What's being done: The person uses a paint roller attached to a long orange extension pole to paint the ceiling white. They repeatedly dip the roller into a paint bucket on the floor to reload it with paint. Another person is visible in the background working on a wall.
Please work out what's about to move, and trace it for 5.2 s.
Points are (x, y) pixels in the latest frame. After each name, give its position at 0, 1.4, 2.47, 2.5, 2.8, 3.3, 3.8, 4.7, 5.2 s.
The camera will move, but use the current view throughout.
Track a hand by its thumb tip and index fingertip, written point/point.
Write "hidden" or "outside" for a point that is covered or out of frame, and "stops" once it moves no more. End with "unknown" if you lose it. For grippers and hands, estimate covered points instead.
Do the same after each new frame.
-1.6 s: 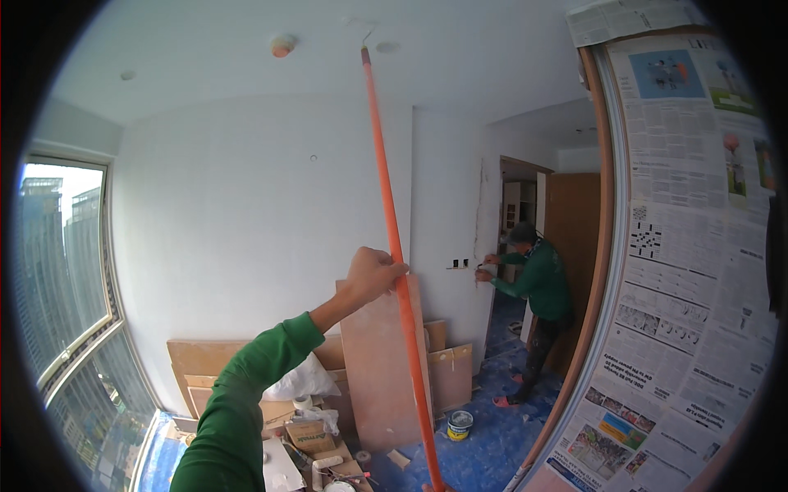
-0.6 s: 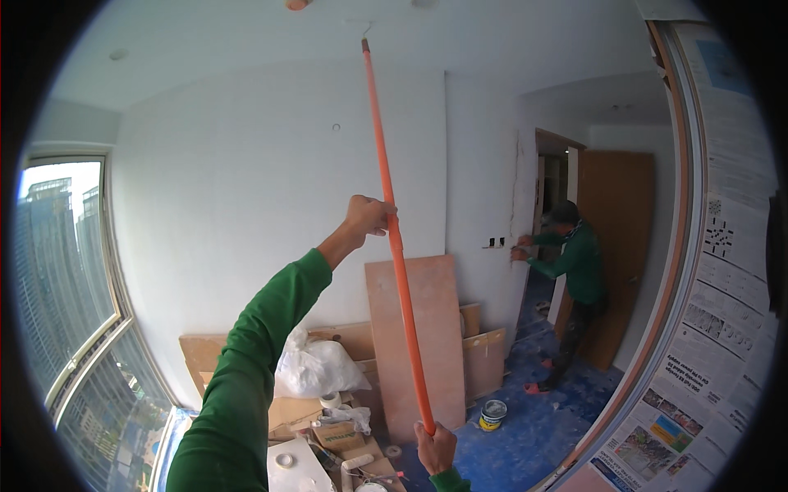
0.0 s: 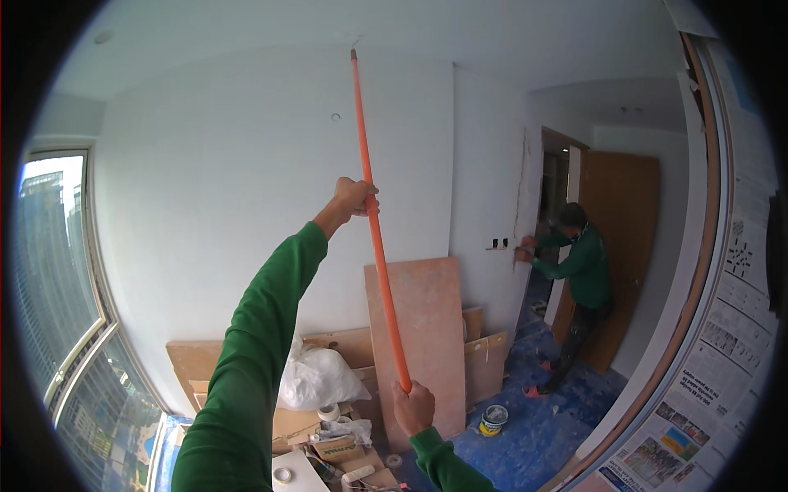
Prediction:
paint roller on orange extension pole: (373, 214) (496, 321) (547, 383) (550, 387) (579, 419) (548, 435) outside outside outside
left hand: (375, 191)/(370, 194) (530, 319)/(505, 337) (595, 380)/(569, 401) (603, 389)/(576, 409) (657, 470)/(626, 479) outside/(626, 491) outside outside outside
right hand: (395, 382)/(401, 391) outside outside outside outside outside unknown

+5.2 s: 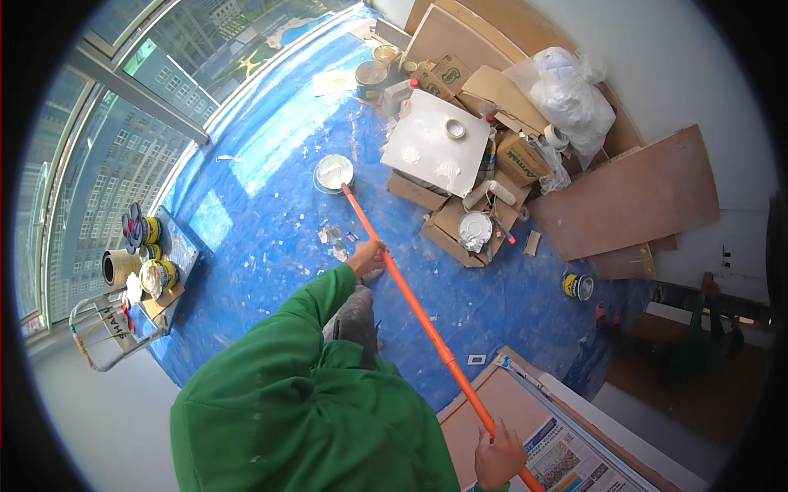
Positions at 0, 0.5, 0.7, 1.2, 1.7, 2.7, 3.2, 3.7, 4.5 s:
paint roller on orange extension pole: (392, 268) (392, 242) (389, 242) (389, 244) (389, 243) (389, 271) (391, 366) (585, 274) (750, 329)
left hand: (384, 244)/(384, 247) (386, 230)/(386, 236) (385, 232)/(384, 241) (388, 234)/(385, 245) (382, 228)/(384, 242) (375, 241)/(378, 257) (373, 299)/(373, 296) (611, 333)/(612, 325) unknown
right hand: (482, 431)/(494, 420) (488, 400)/(503, 385) (480, 393)/(494, 379) (498, 408)/(508, 395) (492, 412)/(499, 396) (457, 438)/(470, 427) (436, 478)/(436, 472) (433, 434)/(432, 435) (557, 375)/(546, 376)

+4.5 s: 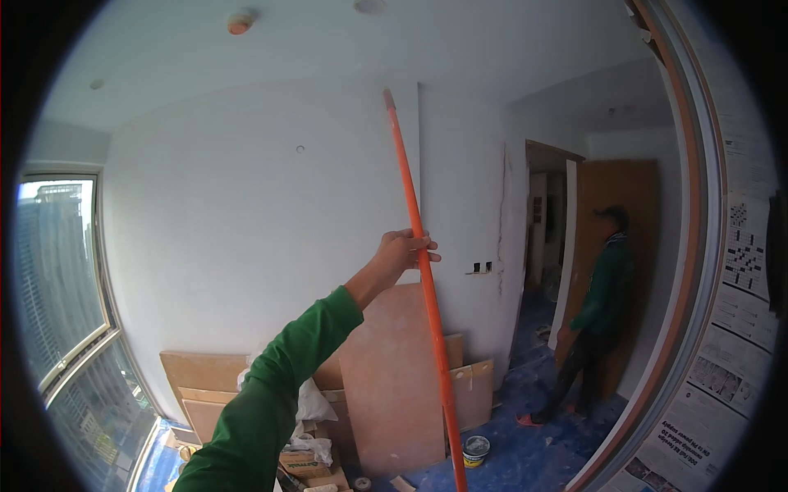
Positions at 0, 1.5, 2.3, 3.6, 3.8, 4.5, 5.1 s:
paint roller on orange extension pole: (428, 283) (317, 280) (239, 277) (214, 253) (215, 264) (215, 286) (203, 274)
left hand: (427, 238)/(431, 236) (320, 291)/(315, 283) (280, 459)/(289, 472) (232, 400)/(245, 420) (239, 424)/(251, 442) (254, 481)/(263, 488) (227, 441)/(240, 456)
right hand: outside (349, 408)/(349, 414) (238, 325)/(232, 337) (217, 253)/(213, 270) (212, 275)/(210, 290) (192, 338)/(189, 349) (200, 292)/(199, 303)

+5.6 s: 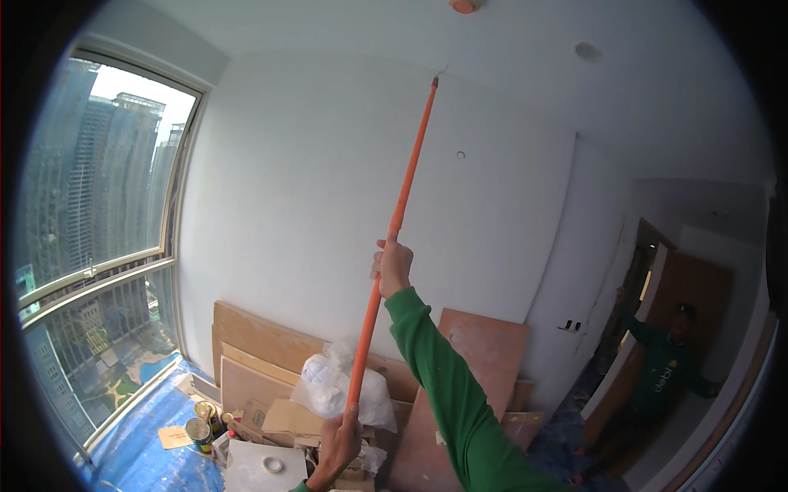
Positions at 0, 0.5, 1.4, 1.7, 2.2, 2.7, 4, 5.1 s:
paint roller on orange extension pole: (393, 234) (391, 246) (378, 286) (368, 281) (369, 255) (372, 222) (382, 291) (411, 264)
left hand: (351, 406)/(359, 432) (344, 432)/(352, 454) outside (321, 482)/(329, 491) (324, 440)/(330, 457) (330, 388)/(337, 415) outside (371, 442)/(374, 455)
right hand: (394, 231)/(379, 244) (390, 250)/(374, 264) (355, 358)/(336, 366) (354, 324)/(337, 331) (365, 267)/(349, 278) (375, 222)/(359, 232) (360, 365)/(344, 367) (409, 280)/(394, 289)

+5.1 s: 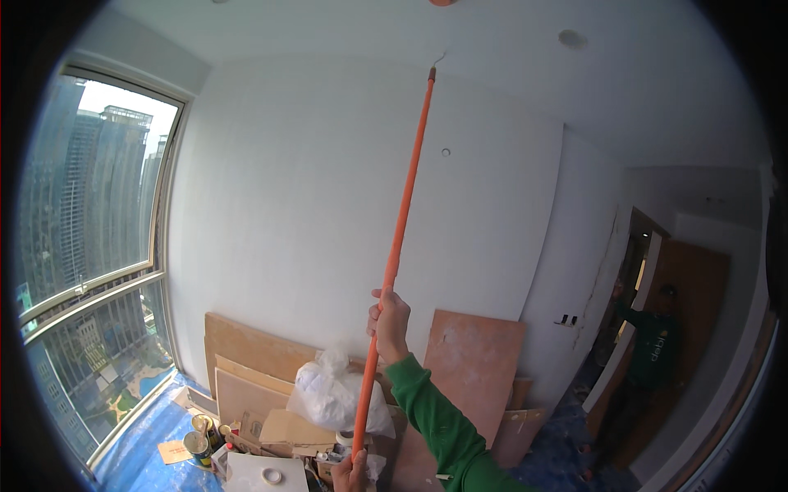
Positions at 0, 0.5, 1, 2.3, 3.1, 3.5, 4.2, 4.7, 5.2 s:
paint roller on orange extension pole: (392, 268) (407, 241) (413, 290) (434, 274) (449, 274) (455, 304) (451, 307) (448, 277) (456, 272)
left hand: (361, 454)/(366, 466) (381, 417)/(387, 433) outside (420, 453)/(411, 469) (439, 460)/(428, 478) outside outside (428, 454)/(418, 467) (454, 437)/(445, 444)
right hand: (389, 286)/(374, 296) (409, 244)/(394, 255) (412, 341)/(393, 348) (437, 288)/(421, 298) (452, 288)/(435, 298) (457, 369)/(437, 375) (447, 372)/(428, 379) (445, 289)/(429, 299) (461, 282)/(446, 292)

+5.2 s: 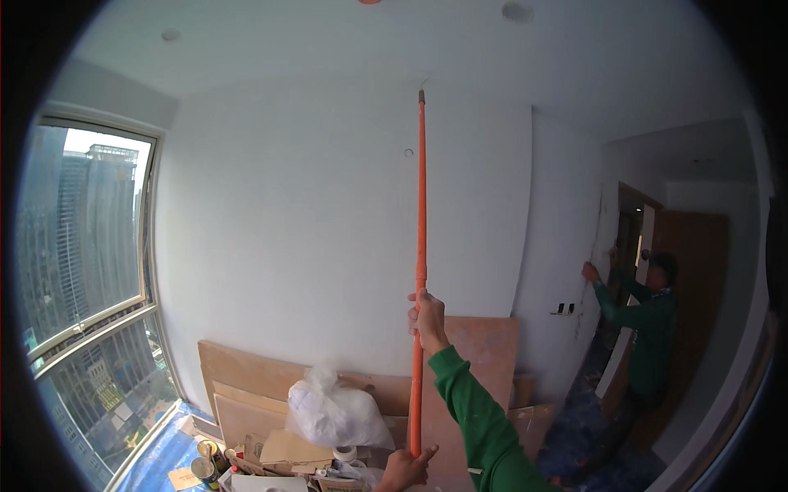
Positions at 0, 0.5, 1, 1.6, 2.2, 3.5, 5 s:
paint roller on orange extension pole: (421, 277) (437, 269) (434, 269) (431, 286) (450, 316) outside hidden
left hand: (436, 451)/(429, 458) (449, 445)/(438, 468) (450, 451)/(439, 475) (431, 484)/(439, 476) outside outside unknown
right hand: (427, 287)/(414, 299) (441, 279)/(427, 293) (438, 277)/(425, 290) (438, 303)/(423, 316) (441, 406)/(422, 415) unknown

